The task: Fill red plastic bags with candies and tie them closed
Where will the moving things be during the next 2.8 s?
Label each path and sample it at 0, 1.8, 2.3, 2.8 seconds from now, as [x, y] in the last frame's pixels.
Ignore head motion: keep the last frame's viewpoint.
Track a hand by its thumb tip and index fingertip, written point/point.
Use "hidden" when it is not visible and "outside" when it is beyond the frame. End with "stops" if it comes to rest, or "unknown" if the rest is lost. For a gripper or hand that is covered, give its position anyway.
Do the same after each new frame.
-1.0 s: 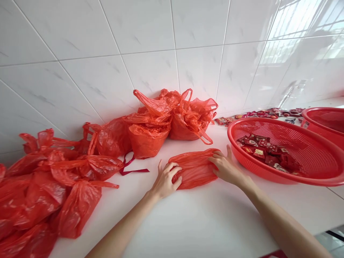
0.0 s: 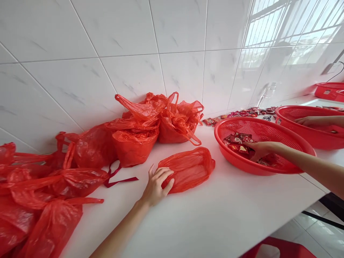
right hand: [251, 158]/[242, 142] [236, 146]/[231, 147] [234, 150]/[230, 152] [229, 152]/[230, 151]

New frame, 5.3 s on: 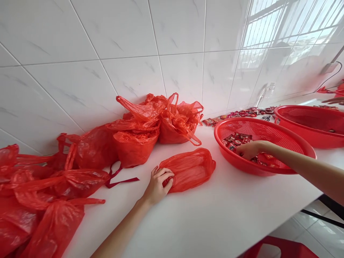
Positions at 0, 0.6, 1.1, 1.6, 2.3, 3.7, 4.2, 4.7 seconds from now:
red and yellow candy packet: hidden hidden hidden hidden [195, 149] [185, 167] stops
black and white candy packet: hidden hidden hidden hidden [195, 160] [179, 170] stops
right hand: [247, 161]/[245, 165] [238, 155]/[236, 157] [231, 154]/[231, 154] [233, 137]/[232, 139] [189, 154]/[184, 151] [260, 161]/[256, 158] [269, 164]/[266, 160] unknown

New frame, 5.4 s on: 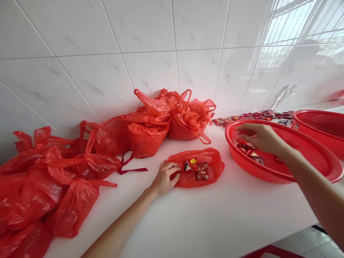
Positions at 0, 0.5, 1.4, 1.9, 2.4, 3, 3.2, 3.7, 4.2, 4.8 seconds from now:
red candy packet with a Chinese character: hidden hidden hidden hidden hidden [201, 158] [185, 172] [188, 164] [190, 174] [190, 173]
left hand: [177, 173]/[181, 172] [177, 172]/[182, 166] [184, 176]/[186, 163] [185, 176]/[189, 167] [185, 177]/[190, 168] [186, 183]/[190, 170] [188, 175]/[187, 164] [186, 172]/[185, 165] [183, 180]/[183, 162] [181, 175]/[183, 167]
right hand: [238, 136]/[234, 134] [202, 164]/[194, 159] [202, 175]/[196, 157] [234, 132]/[227, 128] unknown

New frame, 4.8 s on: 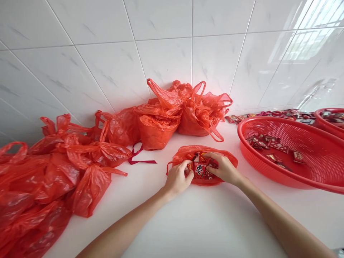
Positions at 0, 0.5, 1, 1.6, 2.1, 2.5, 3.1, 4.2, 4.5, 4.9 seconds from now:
red plastic bag: [204, 166] [203, 165] [199, 163] [199, 161] [195, 160] [196, 160] stops
dark red patterned candy packet: [211, 171] [213, 168] [214, 161] hidden hidden hidden hidden hidden hidden hidden
red and yellow candy packet: [203, 156] [203, 156] [203, 156] [201, 153] [211, 155] [207, 167] [210, 166] [208, 155] [202, 157] [205, 159]
red candy packet with a Chinese character: [199, 171] [201, 170] [191, 169] [198, 171] [196, 170] hidden hidden [189, 164] stops
left hand: [189, 171]/[193, 164] [192, 170]/[193, 157] [193, 170]/[196, 172] [200, 173]/[203, 170] [198, 170]/[198, 163] [196, 165]/[196, 159] [201, 171]/[195, 163] [195, 168]/[194, 161] [180, 160]/[184, 160] [175, 162]/[179, 149]
right hand: [210, 167]/[200, 158] [208, 175]/[200, 157] [212, 165]/[204, 154] [201, 158]/[196, 154] [206, 157]/[206, 151] [204, 158]/[207, 158] [208, 153]/[208, 155] [208, 153]/[205, 153] [205, 159]/[205, 147] [213, 157]/[207, 151]

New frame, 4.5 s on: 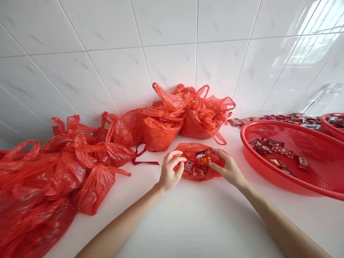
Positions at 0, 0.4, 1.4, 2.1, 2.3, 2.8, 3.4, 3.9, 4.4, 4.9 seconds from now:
red plastic bag: [200, 162] [200, 160] [204, 163] [186, 154] [186, 154] [199, 158] [189, 158] [204, 161] [205, 147] [204, 154]
left hand: [182, 162]/[186, 162] [177, 164]/[181, 151] [160, 143]/[159, 137] [159, 143]/[158, 138] [154, 140]/[153, 134] [147, 134]/[148, 129] [152, 131]/[155, 124] [223, 157]/[229, 139] [193, 115]/[191, 98] [217, 127]/[213, 104]
right hand: [208, 162]/[208, 150] [215, 160]/[210, 154] [241, 141]/[236, 136] [210, 150]/[206, 137] [219, 132]/[216, 121] [237, 104]/[235, 107] [220, 116]/[219, 112] [215, 120]/[213, 116] [227, 114]/[223, 106] [219, 124]/[208, 114]

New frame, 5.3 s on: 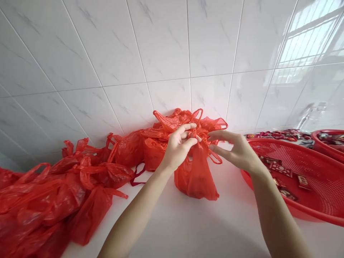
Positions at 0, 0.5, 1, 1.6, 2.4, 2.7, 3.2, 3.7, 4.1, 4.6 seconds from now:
red plastic bag: [196, 172] [196, 170] [187, 173] [185, 175] [190, 183] [191, 184] [186, 173] [188, 178] stops
left hand: [197, 139]/[198, 127] [189, 138]/[188, 129] [188, 140]/[188, 131] [183, 139]/[182, 128] [178, 183]/[181, 145] [178, 198]/[191, 159] [171, 145]/[170, 158] [165, 136]/[165, 141] [177, 175]/[173, 170] [172, 156]/[171, 158]
right hand: [208, 146]/[205, 138] [210, 140]/[207, 137] [199, 160]/[211, 161] unknown

